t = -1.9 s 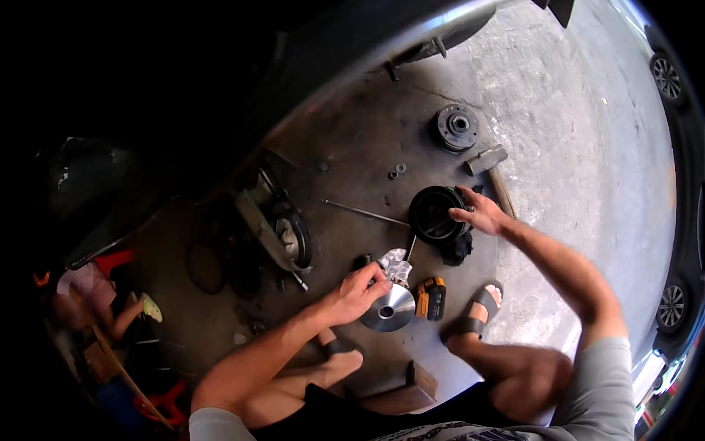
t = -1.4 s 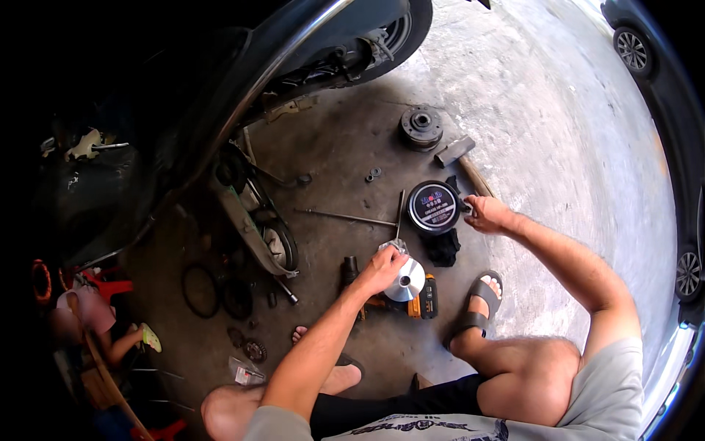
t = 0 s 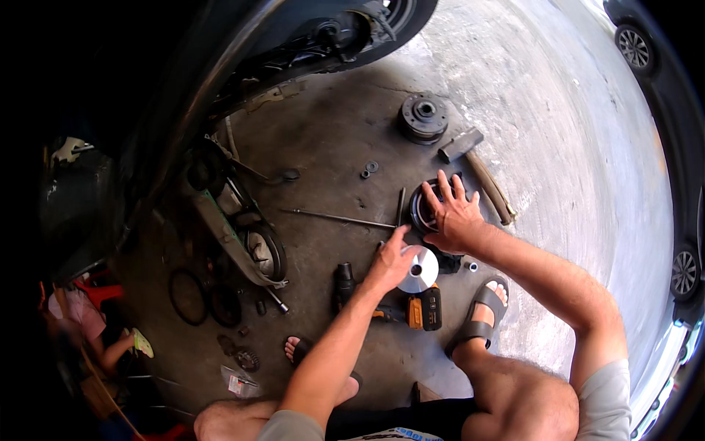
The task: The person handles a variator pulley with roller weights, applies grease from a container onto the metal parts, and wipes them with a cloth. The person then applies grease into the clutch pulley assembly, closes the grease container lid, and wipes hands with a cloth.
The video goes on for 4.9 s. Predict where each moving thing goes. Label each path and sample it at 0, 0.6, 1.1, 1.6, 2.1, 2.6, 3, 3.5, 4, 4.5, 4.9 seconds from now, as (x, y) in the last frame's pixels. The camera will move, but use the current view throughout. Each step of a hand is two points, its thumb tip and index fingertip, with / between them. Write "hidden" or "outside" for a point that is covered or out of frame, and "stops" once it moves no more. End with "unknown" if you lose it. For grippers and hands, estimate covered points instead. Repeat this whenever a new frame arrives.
round grease container lid: (437, 203) (443, 198) (446, 192) (444, 193) (444, 192) (449, 192) (456, 185) (489, 214) (487, 221) stops
silver variator pulley with roller weights: (415, 269) (432, 269) (437, 257) (437, 258) (439, 256) (439, 256) (428, 258) (399, 261) (391, 274) (415, 301) (419, 299)
left hand: (419, 248)/(407, 227) (436, 244)/(410, 210) (439, 232)/(409, 200) (442, 234)/(411, 201) (442, 233)/(412, 198) (442, 233)/(413, 196) (429, 237)/(407, 207) (391, 236)/(394, 230) (367, 254)/(379, 252) (382, 286)/(397, 276) (384, 277)/(424, 263)
right hand: (428, 239)/(428, 183) (433, 232)/(430, 174) (434, 221)/(438, 167) (437, 224)/(439, 168) (438, 221)/(443, 164) (441, 219)/(446, 164) (452, 194)/(455, 155) (510, 200)/(496, 193) (481, 242)/(470, 235) (434, 314)/(433, 299) (440, 331)/(428, 315)

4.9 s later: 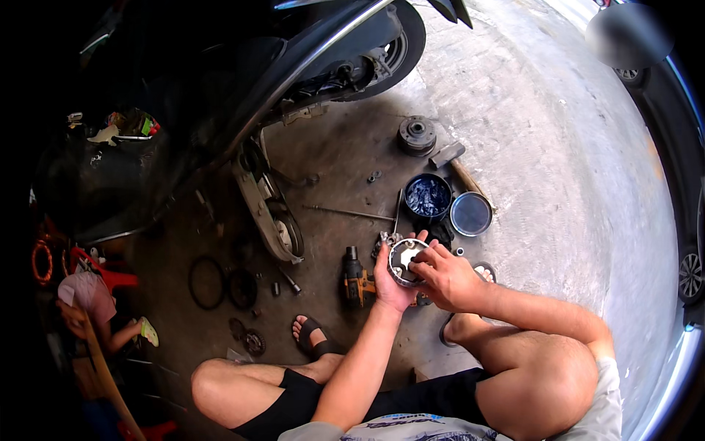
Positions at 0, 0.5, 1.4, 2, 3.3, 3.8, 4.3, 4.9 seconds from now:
silver variator pulley with roller weights: (410, 262) (416, 277) (418, 278) (418, 277) (385, 266) (387, 262) (391, 262) (395, 262)
dark metal variator ramp plate: (410, 261) (416, 276) (417, 278) (418, 276) (431, 245) stops
left hand: (381, 243)/(412, 232) (395, 253)/(425, 248) (400, 254)/(431, 253) (400, 254)/(428, 251) (360, 248)/(388, 239) (364, 243)/(392, 235) unknown
right hand: (427, 287)/(415, 268) (426, 290)/(423, 278) (430, 295)/(427, 282) (423, 296)/(427, 280) (439, 256)/(438, 245) (450, 247)/(443, 229) (442, 208)/(445, 196) (439, 204)/(445, 194)

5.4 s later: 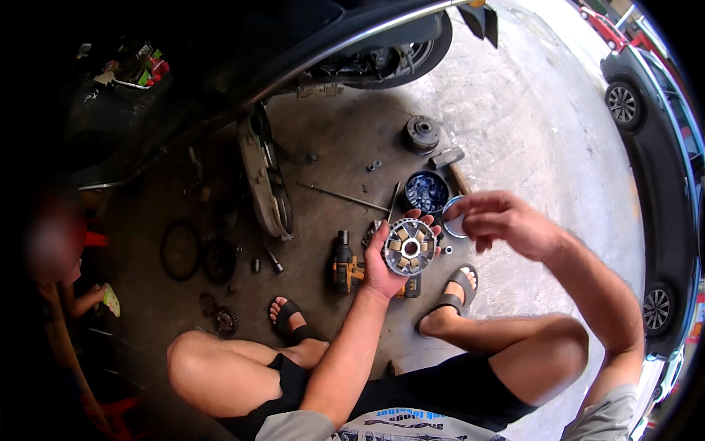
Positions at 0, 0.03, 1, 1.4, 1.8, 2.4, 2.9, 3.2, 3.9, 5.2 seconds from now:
silver variator pulley with roller weights: (410, 247) (412, 251) (432, 270) (433, 270) (432, 272) (423, 260) (423, 259) (425, 260) (425, 261) (430, 265)
left hand: (384, 222)/(419, 213) (385, 223)/(420, 214) (408, 240)/(447, 231) (410, 240)/(447, 233) (411, 242)/(448, 236) (388, 234)/(427, 220) (387, 238)/(424, 217) (390, 240)/(426, 219) (396, 243)/(427, 220) (401, 240)/(439, 227)
right hand: (467, 226)/(449, 219) (462, 238)/(443, 230) (442, 296)/(420, 281) (441, 296)/(419, 282) (441, 293)/(421, 282) (447, 302)/(427, 284) (442, 302)/(416, 285) (441, 301)/(415, 286) (456, 294)/(421, 286) (435, 303)/(417, 281)

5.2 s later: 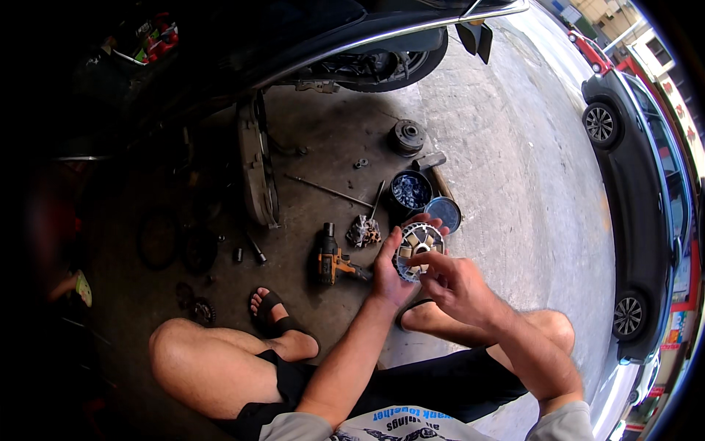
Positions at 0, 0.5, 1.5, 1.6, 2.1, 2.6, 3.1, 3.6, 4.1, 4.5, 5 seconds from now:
silver variator pulley with roller weights: (420, 251) (404, 245) (377, 235) (376, 233) (372, 228) (395, 234) (400, 238) (400, 239) (408, 244) (416, 254) (425, 266)
right hand: (427, 285)/(409, 265) (413, 285)/(402, 266) (421, 205)/(422, 192) (418, 205)/(421, 193) (425, 201)/(429, 198) (439, 246)/(424, 239) (434, 256)/(421, 244) (433, 259)/(420, 247) (438, 265)/(421, 258) (442, 278)/(425, 274) (443, 287)/(428, 290)

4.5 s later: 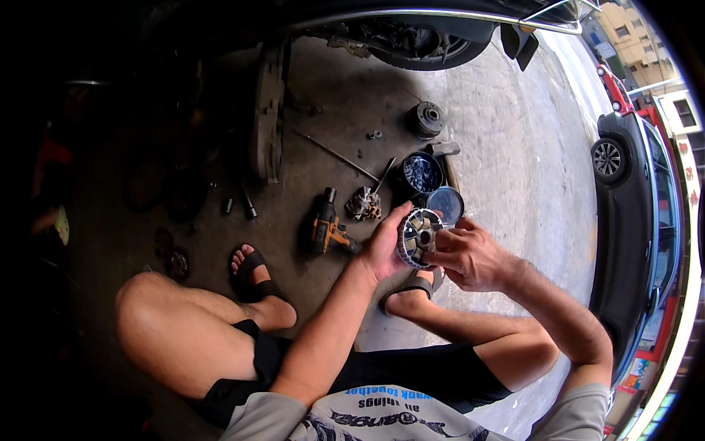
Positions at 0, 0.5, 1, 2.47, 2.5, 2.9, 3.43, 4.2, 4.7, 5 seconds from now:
silver variator pulley with roller weights: (422, 238) (429, 252) (430, 244) (426, 231) (426, 231) (427, 241) (429, 242) (425, 226) (427, 231) (428, 233)
left hand: (408, 202)/(443, 215) (423, 215)/(449, 232) (421, 207)/(450, 226) (410, 197)/(441, 205) (410, 197)/(441, 206) (416, 204)/(445, 218) (415, 207)/(451, 221) (399, 202)/(434, 192) (404, 205)/(440, 200) (409, 206)/(443, 206)
right hand: (445, 268)/(430, 261) (446, 277)/(430, 278) (455, 276)/(437, 270) (451, 273)/(437, 256) (452, 272)/(437, 256) (448, 275)/(431, 265) (452, 270)/(439, 266) (423, 255)/(412, 235) (429, 257)/(413, 235) (434, 251)/(416, 232)

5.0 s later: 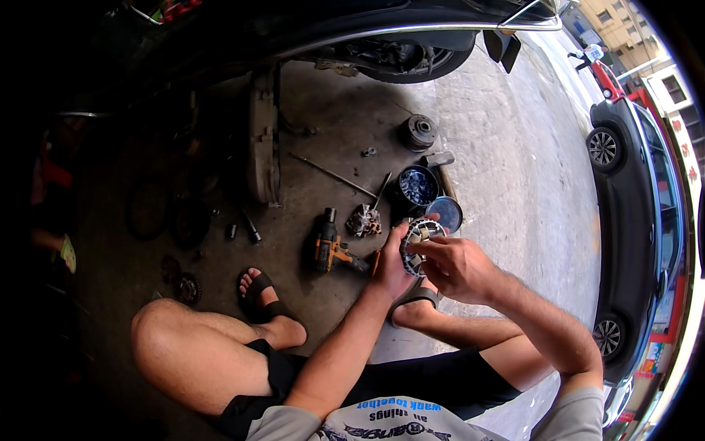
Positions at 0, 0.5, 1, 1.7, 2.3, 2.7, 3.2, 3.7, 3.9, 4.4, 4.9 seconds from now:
silver variator pulley with roller weights: (424, 247) (418, 239) (401, 232) (386, 222) (391, 219) (406, 233) (414, 242) (417, 246) (419, 249) (425, 256) (426, 255)
left hand: (403, 222)/(436, 219) (393, 223)/(420, 206) (374, 217)/(400, 199) (352, 201)/(386, 189) (354, 197)/(398, 191) (378, 203)/(421, 206) (388, 208)/(435, 216) (391, 208)/(439, 220) (394, 209)/(441, 225) (402, 216)/(445, 236) (404, 217)/(444, 239)
right hand: (431, 264)/(412, 247) (427, 260)/(408, 252) (451, 241)/(430, 230) (444, 209)/(429, 193) (451, 195)/(435, 188) (465, 223)/(445, 214) (450, 246)/(436, 235) (454, 251)/(438, 242) (456, 257)/(438, 248) (457, 267)/(435, 264) (460, 273)/(443, 271)

